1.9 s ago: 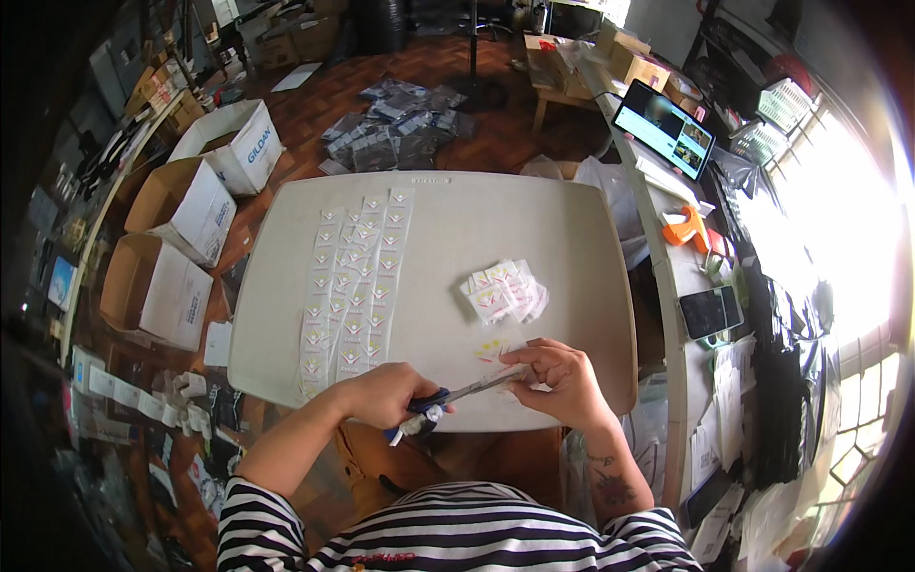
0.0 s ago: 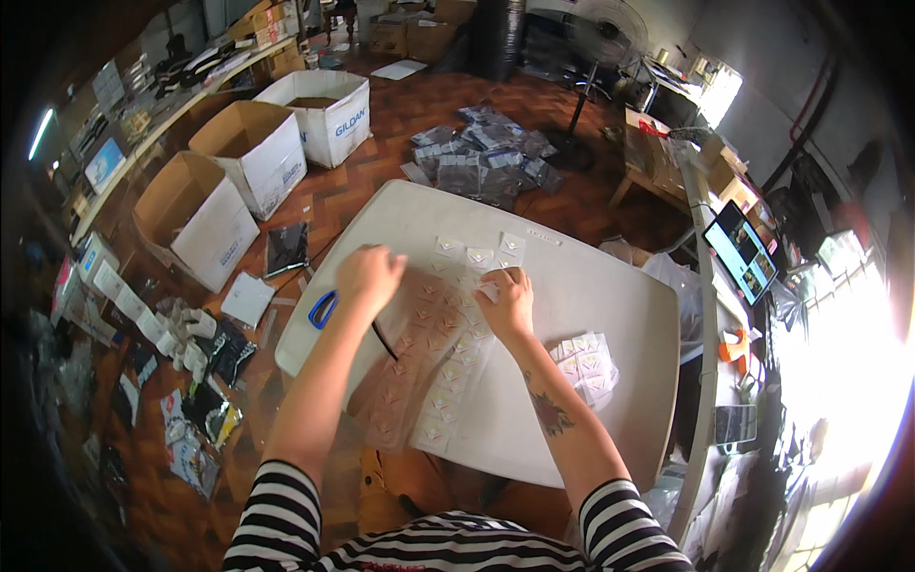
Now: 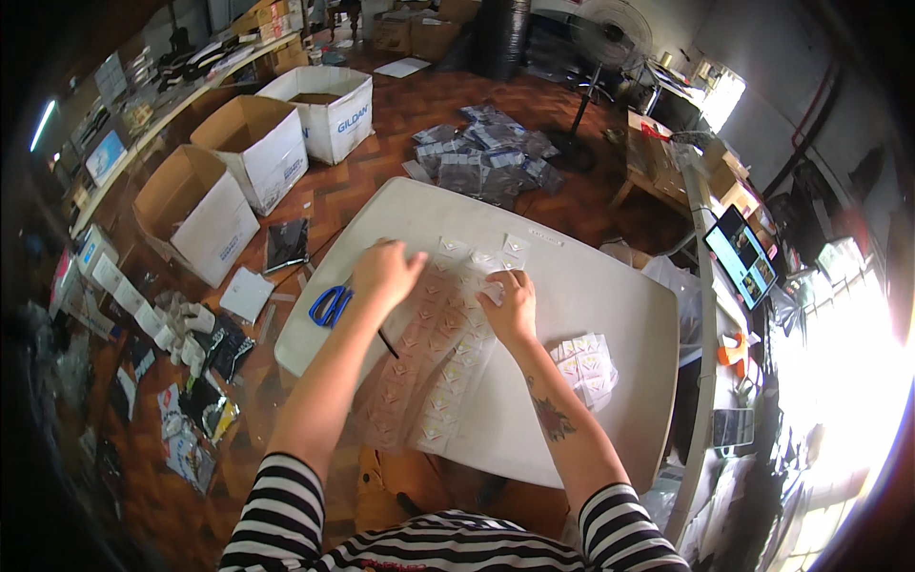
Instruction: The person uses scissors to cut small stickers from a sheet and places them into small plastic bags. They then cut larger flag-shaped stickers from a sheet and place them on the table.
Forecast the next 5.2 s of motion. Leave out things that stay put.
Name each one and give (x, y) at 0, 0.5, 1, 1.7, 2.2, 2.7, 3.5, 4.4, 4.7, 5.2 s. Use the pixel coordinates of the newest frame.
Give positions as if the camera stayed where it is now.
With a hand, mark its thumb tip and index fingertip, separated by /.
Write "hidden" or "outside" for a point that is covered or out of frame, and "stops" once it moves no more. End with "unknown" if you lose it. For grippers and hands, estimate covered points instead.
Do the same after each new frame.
translucent sticker strip: (459, 357) (491, 353) (564, 420) (574, 474) (572, 467) (590, 445) (596, 452) (583, 446) (587, 443) (593, 449)
translucent sticker strip: (403, 343) (448, 342) hidden hidden hidden hidden hidden hidden hidden hidden
translucent sticker strip: (518, 348) (518, 348) (518, 348) (518, 348) (518, 348) (518, 348) (473, 321) hidden hidden hidden
left hand: (419, 262)/(395, 254) (477, 295)/(473, 260) (527, 400)/(524, 375) (556, 443)/(562, 406) (562, 433)/(562, 414) (567, 407)/(567, 399) (495, 281)/(490, 264) (561, 416)/(565, 373) (562, 420)/(566, 377) (567, 426)/(569, 395)
right hand: (481, 296)/(492, 281) (542, 316)/(539, 314) (587, 390)/(556, 381) (607, 433)/(564, 423) (571, 438)/(602, 398) (566, 436)/(606, 412) (580, 433)/(594, 415) (569, 435)/(584, 408) (572, 439)/(600, 400) (578, 439)/(632, 409)

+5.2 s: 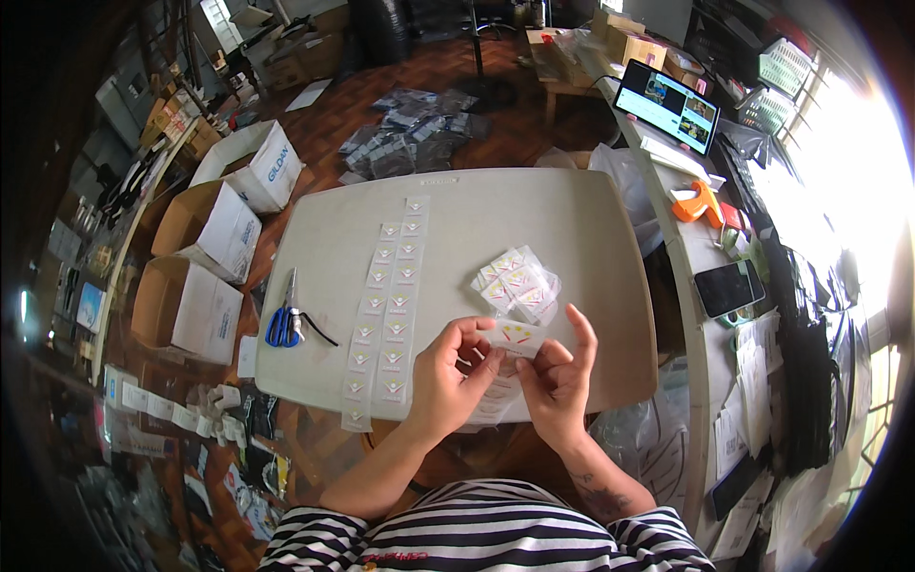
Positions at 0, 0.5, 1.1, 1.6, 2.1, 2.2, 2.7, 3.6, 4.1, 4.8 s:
translucent sticker strip: (505, 369) (527, 359) (514, 355) (499, 370) (490, 368) (489, 367) (488, 369) (484, 371) (484, 369) (521, 354)
translucent sticker strip: (399, 303) (408, 290) (447, 352) (474, 363) hidden hidden hidden hidden hidden hidden
translucent sticker strip: (369, 320) (369, 320) (369, 320) (369, 320) (369, 320) (369, 320) (369, 320) (369, 320) (369, 320) (396, 295)
left hand: (500, 353)/(487, 319) (418, 236)/(403, 227) (458, 362)/(479, 320) (476, 346)/(443, 294) (480, 338)/(472, 329) (483, 337)/(473, 328) (479, 338)/(469, 336) (474, 344)/(466, 339) (478, 347)/(469, 334) (412, 272)/(400, 256)
right hand: (522, 363)/(570, 310) (539, 348)/(541, 329) (531, 335)/(531, 313) (509, 354)/(508, 329) (512, 365)/(505, 335) (508, 360)/(506, 326) (504, 368)/(504, 317) (509, 365)/(527, 307) (500, 366)/(522, 319) (536, 332)/(540, 311)

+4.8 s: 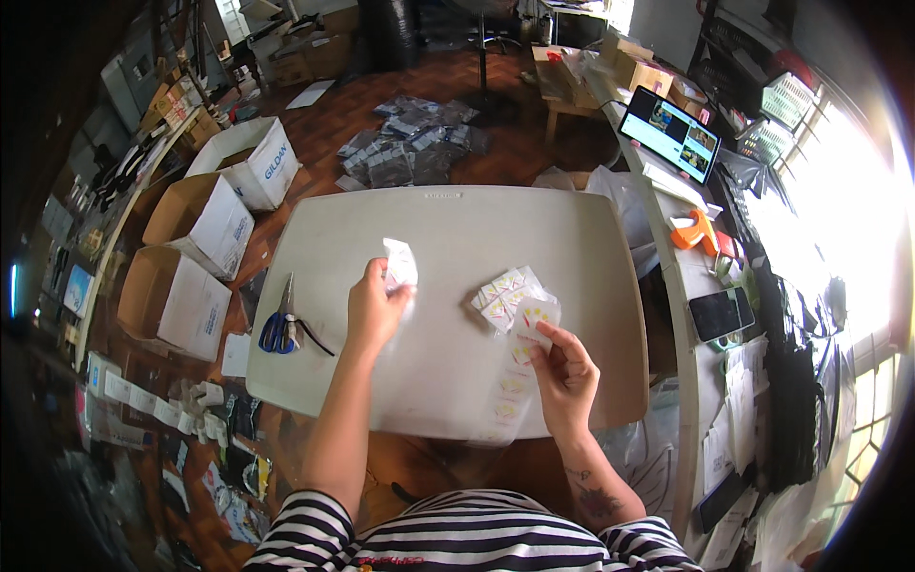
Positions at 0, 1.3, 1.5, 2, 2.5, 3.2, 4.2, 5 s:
blue-handled scissors: (283, 319) (283, 319) (283, 319) (283, 319) (279, 313) (286, 314) (329, 336) (421, 440)
translucent sticker strip: (518, 372) (511, 369) (513, 369) (502, 382) (521, 383) (520, 386) (510, 390) (484, 414)
left hand: (410, 285)/(398, 268) (500, 378)/(483, 336) (504, 381)/(486, 338) (493, 356)/(485, 356) (294, 325)/(272, 317) (287, 341)/(272, 328) (325, 366)/(321, 352) (404, 459)/(409, 444)
right hand: (533, 350)/(538, 330) (516, 375)/(543, 332) (518, 378)/(543, 335) (516, 386)/(529, 355) (521, 387)/(521, 358) (522, 390)/(526, 361) (513, 400)/(510, 372) (493, 434)/(478, 407)

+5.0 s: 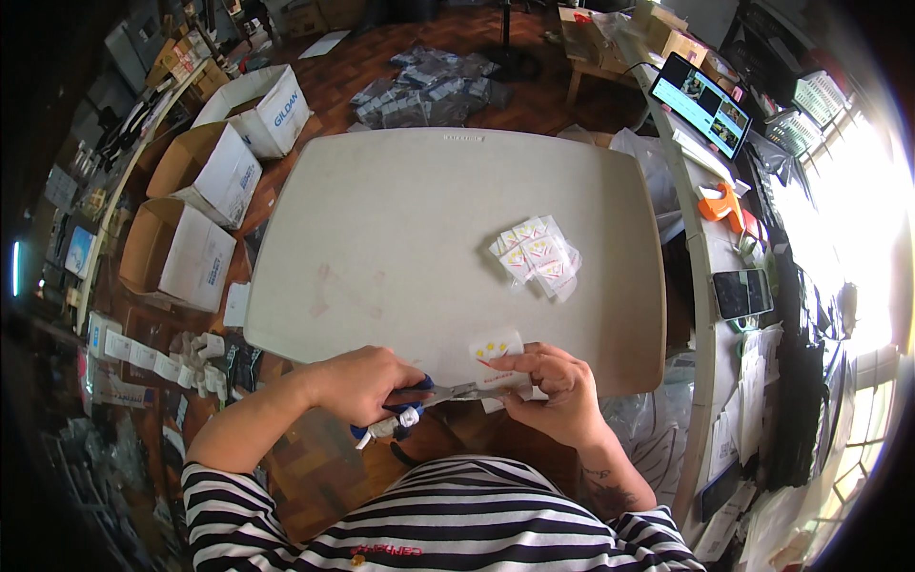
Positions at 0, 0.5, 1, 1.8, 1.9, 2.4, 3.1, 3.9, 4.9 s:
blue-handled scissors: (429, 396) (431, 396) (440, 398) (454, 303) (463, 295) (480, 298) (425, 388) (433, 391) (445, 384)
translucent sticker strip: (499, 372) (499, 375) (499, 379) (545, 340) (548, 340) (517, 349) (501, 362) (502, 374) (501, 375)
left hand: (409, 416)/(415, 399) (411, 422)/(426, 407) (417, 415)/(435, 402) (460, 326)/(442, 330) (474, 318)/(451, 322) (520, 338)/(503, 337) (404, 411)/(412, 395) (421, 416)/(435, 403) (431, 401)/(445, 390)
right hand: (507, 395)/(494, 363) (505, 396)/(493, 367) (503, 397)/(492, 369) (546, 296)/(544, 255) (556, 301)/(556, 263) (525, 361)/(565, 301) (517, 377)/(503, 353) (515, 386)/(501, 360) (510, 383)/(494, 353)

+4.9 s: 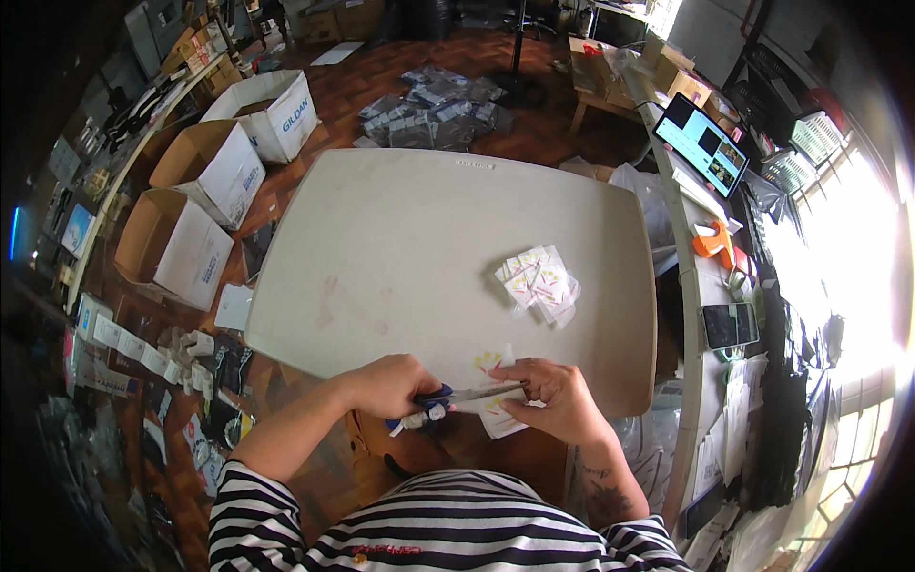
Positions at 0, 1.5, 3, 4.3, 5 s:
blue-handled scissors: (449, 399) (425, 390) (453, 405) (485, 330) (437, 398)
translucent sticker strip: (500, 393) (519, 372) (507, 390) (517, 379) (517, 379)
left hand: (429, 415)/(443, 406) (412, 413)/(426, 402) (447, 425)/(441, 418) (506, 367)/(492, 361) (422, 418)/(424, 408)
right hand: (508, 401)/(495, 372) (525, 384)/(522, 359) (515, 404)/(506, 379) (522, 388)/(536, 360) (526, 394)/(525, 370)

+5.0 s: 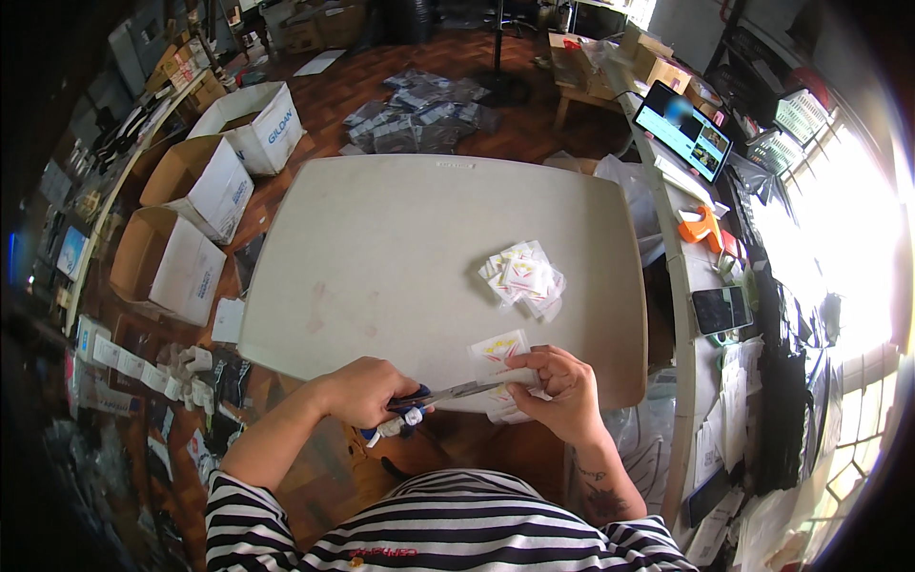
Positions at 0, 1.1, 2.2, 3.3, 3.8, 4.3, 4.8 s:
blue-handled scissors: (427, 399) (448, 397) (504, 245) (498, 314) (452, 326) (437, 386) (434, 394)
translucent sticker strip: (505, 376) (507, 391) (561, 388) (522, 360) (532, 363) (519, 375) (517, 380)
left hand: (414, 419)/(416, 409) (435, 419)/(442, 412) (494, 272)/(487, 265) (516, 339)/(507, 338) (468, 367)/(477, 345) (417, 407)/(431, 397) (415, 419)/(437, 408)
right hand: (515, 390)/(512, 367) (508, 393)/(500, 369) (541, 355)/(531, 318) (534, 321)/(565, 283) (535, 358)/(539, 338) (524, 376)/(520, 348) (523, 379)/(517, 351)

